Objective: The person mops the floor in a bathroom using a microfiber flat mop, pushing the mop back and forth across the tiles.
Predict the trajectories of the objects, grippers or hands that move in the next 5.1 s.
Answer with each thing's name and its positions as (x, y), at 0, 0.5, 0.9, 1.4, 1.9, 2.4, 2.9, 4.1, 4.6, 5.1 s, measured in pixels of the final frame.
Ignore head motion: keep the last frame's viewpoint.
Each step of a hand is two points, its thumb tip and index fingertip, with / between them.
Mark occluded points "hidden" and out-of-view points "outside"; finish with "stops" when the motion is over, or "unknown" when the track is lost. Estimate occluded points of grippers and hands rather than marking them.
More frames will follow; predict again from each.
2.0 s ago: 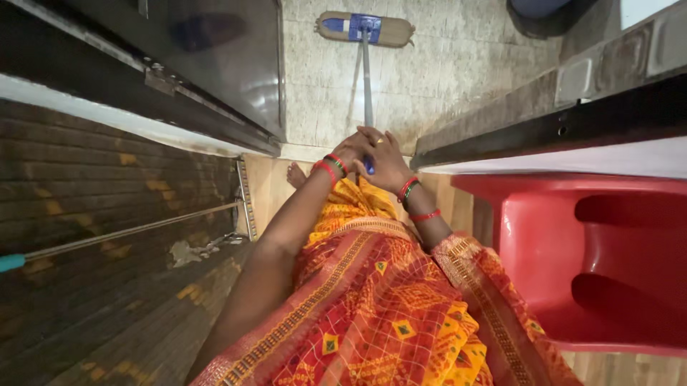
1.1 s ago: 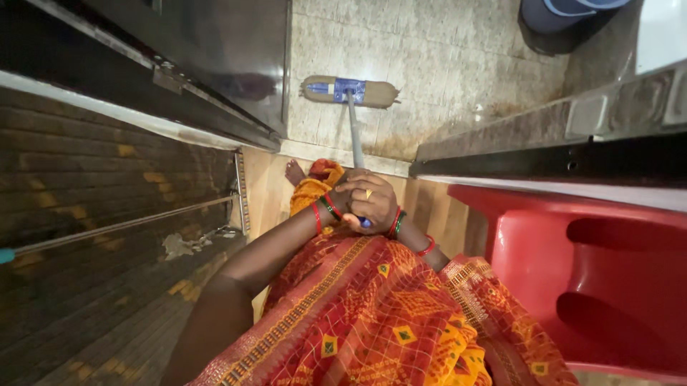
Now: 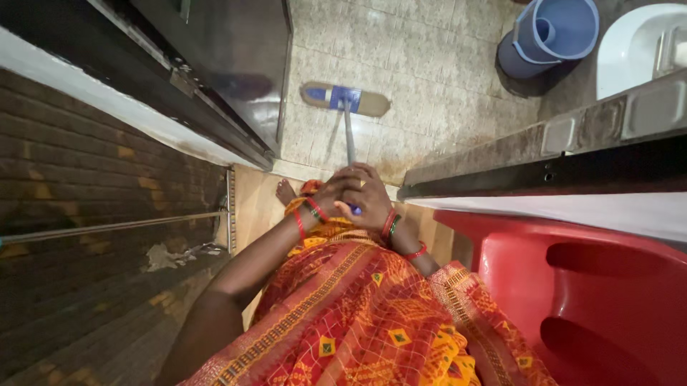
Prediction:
flat mop with blue and tan head: (346, 102) (343, 107) (357, 56) (357, 60) (353, 121) (354, 86) (364, 41) (365, 78) (367, 65) (374, 133)
left hand: (360, 209)/(362, 202) (357, 204)/(360, 197) (355, 187)/(361, 173) (362, 197)/(371, 186) (360, 226)/(364, 212) (353, 212)/(358, 202) (362, 184)/(371, 162) (357, 183)/(367, 176) (373, 187)/(380, 182) (372, 223)/(371, 213)
right hand: (336, 202)/(343, 198) (328, 213)/(338, 211) (338, 182)/(340, 179) (346, 193)/(347, 189) (333, 237)/(345, 226) (342, 209)/(340, 198) (340, 192)/(334, 166) (344, 189)/(337, 167) (352, 187)/(344, 176) (360, 218)/(354, 211)

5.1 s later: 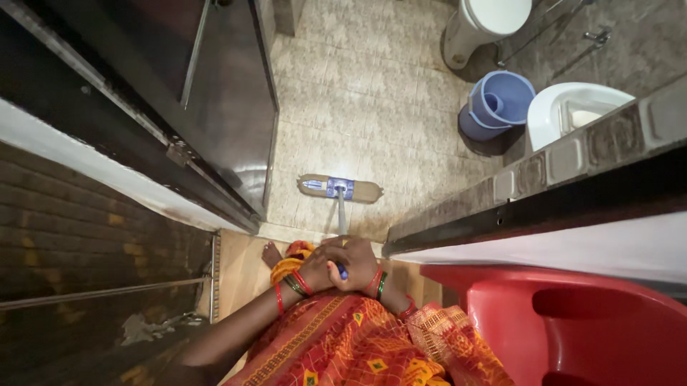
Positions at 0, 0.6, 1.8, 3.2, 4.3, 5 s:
flat mop with blue and tan head: (340, 190) (352, 145) (365, 186) (347, 186) (329, 158) (303, 175)
left hand: (346, 272)/(345, 263) (341, 246)/(346, 242) (350, 267)/(357, 259) (354, 273)/(357, 262) (336, 257)/(342, 247) (338, 262)/(332, 255)
right hand: (328, 264)/(323, 258) (330, 245)/(323, 230) (339, 280)/(347, 273) (333, 275)/(342, 275) (316, 256)/(315, 260) (307, 273)/(322, 268)

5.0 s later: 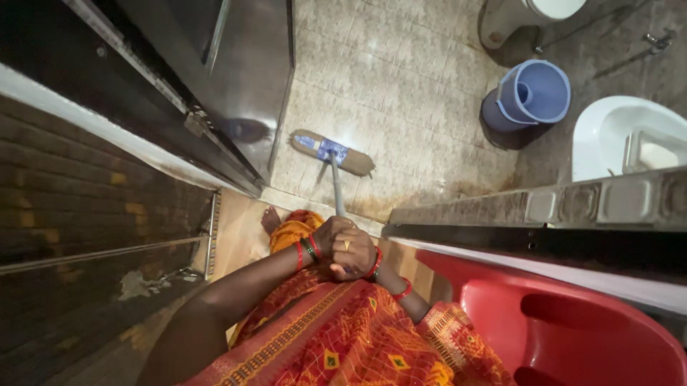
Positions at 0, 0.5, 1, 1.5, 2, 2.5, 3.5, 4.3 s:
flat mop with blue and tan head: (333, 154) (338, 101) (329, 153) (323, 165) (341, 109) (350, 139) (366, 125) (376, 162)
left hand: (354, 248)/(348, 240) (342, 222)/(347, 204) (353, 243)/(359, 224) (352, 256)/(350, 234) (340, 192)/(359, 193) (364, 237)/(369, 224) (366, 223)/(366, 214) (379, 255)/(381, 241)
right hand: (329, 263)/(344, 259) (324, 228)/(326, 227) (336, 248)/(340, 253) (327, 271)/(336, 268) (324, 223)/(336, 226) (343, 244)/(348, 250) (349, 222)/(354, 231) (367, 254)/(371, 263)

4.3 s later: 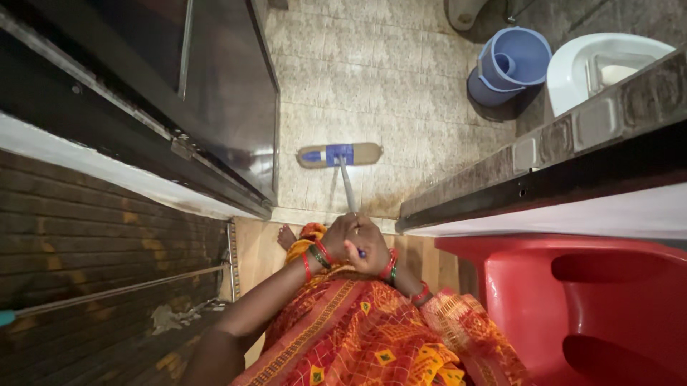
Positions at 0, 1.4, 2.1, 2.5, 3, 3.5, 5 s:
flat mop with blue and tan head: (340, 157) (346, 140) (355, 144) (355, 103) (341, 146) (328, 151) (317, 150)
left hand: (368, 244)/(367, 230) (362, 236)/(364, 223) (370, 240)/(370, 229) (363, 206)/(360, 203) (352, 243)/(355, 224) (360, 248)/(353, 238) (341, 246)/(337, 240)
right hand: (346, 242)/(354, 250) (338, 235)/(343, 240) (350, 249)/(359, 248) (344, 212)/(346, 212) (335, 249)/(341, 250) (336, 262)/(347, 256) (311, 267)/(323, 260)

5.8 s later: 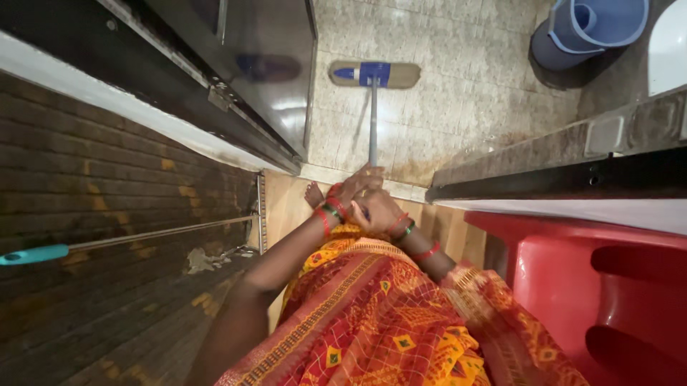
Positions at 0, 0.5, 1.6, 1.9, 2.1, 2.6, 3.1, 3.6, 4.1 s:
flat mop with blue and tan head: (375, 77) (382, 130) (408, 118) (407, 134) (408, 125) (418, 70) (409, 128) (408, 122) (410, 75)
left hand: (368, 178)/(381, 180) (386, 228)/(394, 203) (393, 220)/(401, 204) (402, 236)/(411, 209) (408, 236)/(414, 213) (401, 177)/(409, 176) (399, 217)/(405, 199) (402, 239)/(414, 207) (390, 181)/(397, 170)
right hand: (354, 207)/(358, 212) (361, 239)/(373, 236) (374, 225)/(374, 227) (381, 249)/(392, 248) (387, 243)/(399, 242) (384, 200)/(388, 200) (379, 246)/(389, 248) (388, 246)/(401, 244) (376, 192)/(380, 193)

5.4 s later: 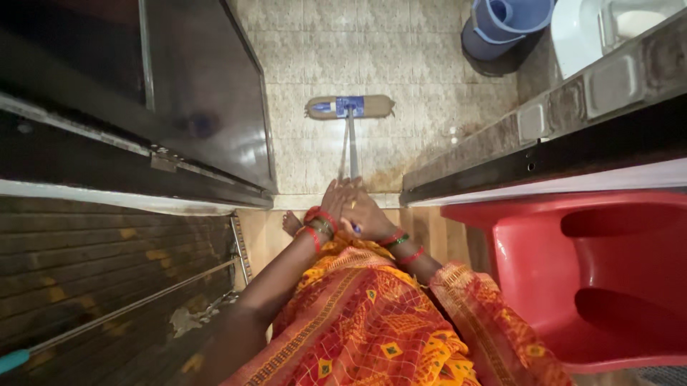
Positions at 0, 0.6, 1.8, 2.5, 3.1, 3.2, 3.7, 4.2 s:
flat mop with blue and tan head: (350, 108) (339, 139) (327, 107) (326, 159) (310, 131) (308, 122) (298, 123) (285, 142)
left hand: (360, 211)/(362, 191) (357, 223)/(357, 212) (353, 215)/(355, 203) (363, 237)/(360, 219) (354, 202)/(355, 193) (351, 197)/(352, 190) (355, 211)/(350, 205) (355, 212)/(344, 208)
right hand: (340, 219)/(335, 215) (332, 239)/(342, 240) (328, 227)/(333, 231) (340, 253)/(348, 252) (322, 217)/(330, 216) (322, 205)/(327, 207) (331, 202)/(336, 210) (313, 222)/(320, 224)

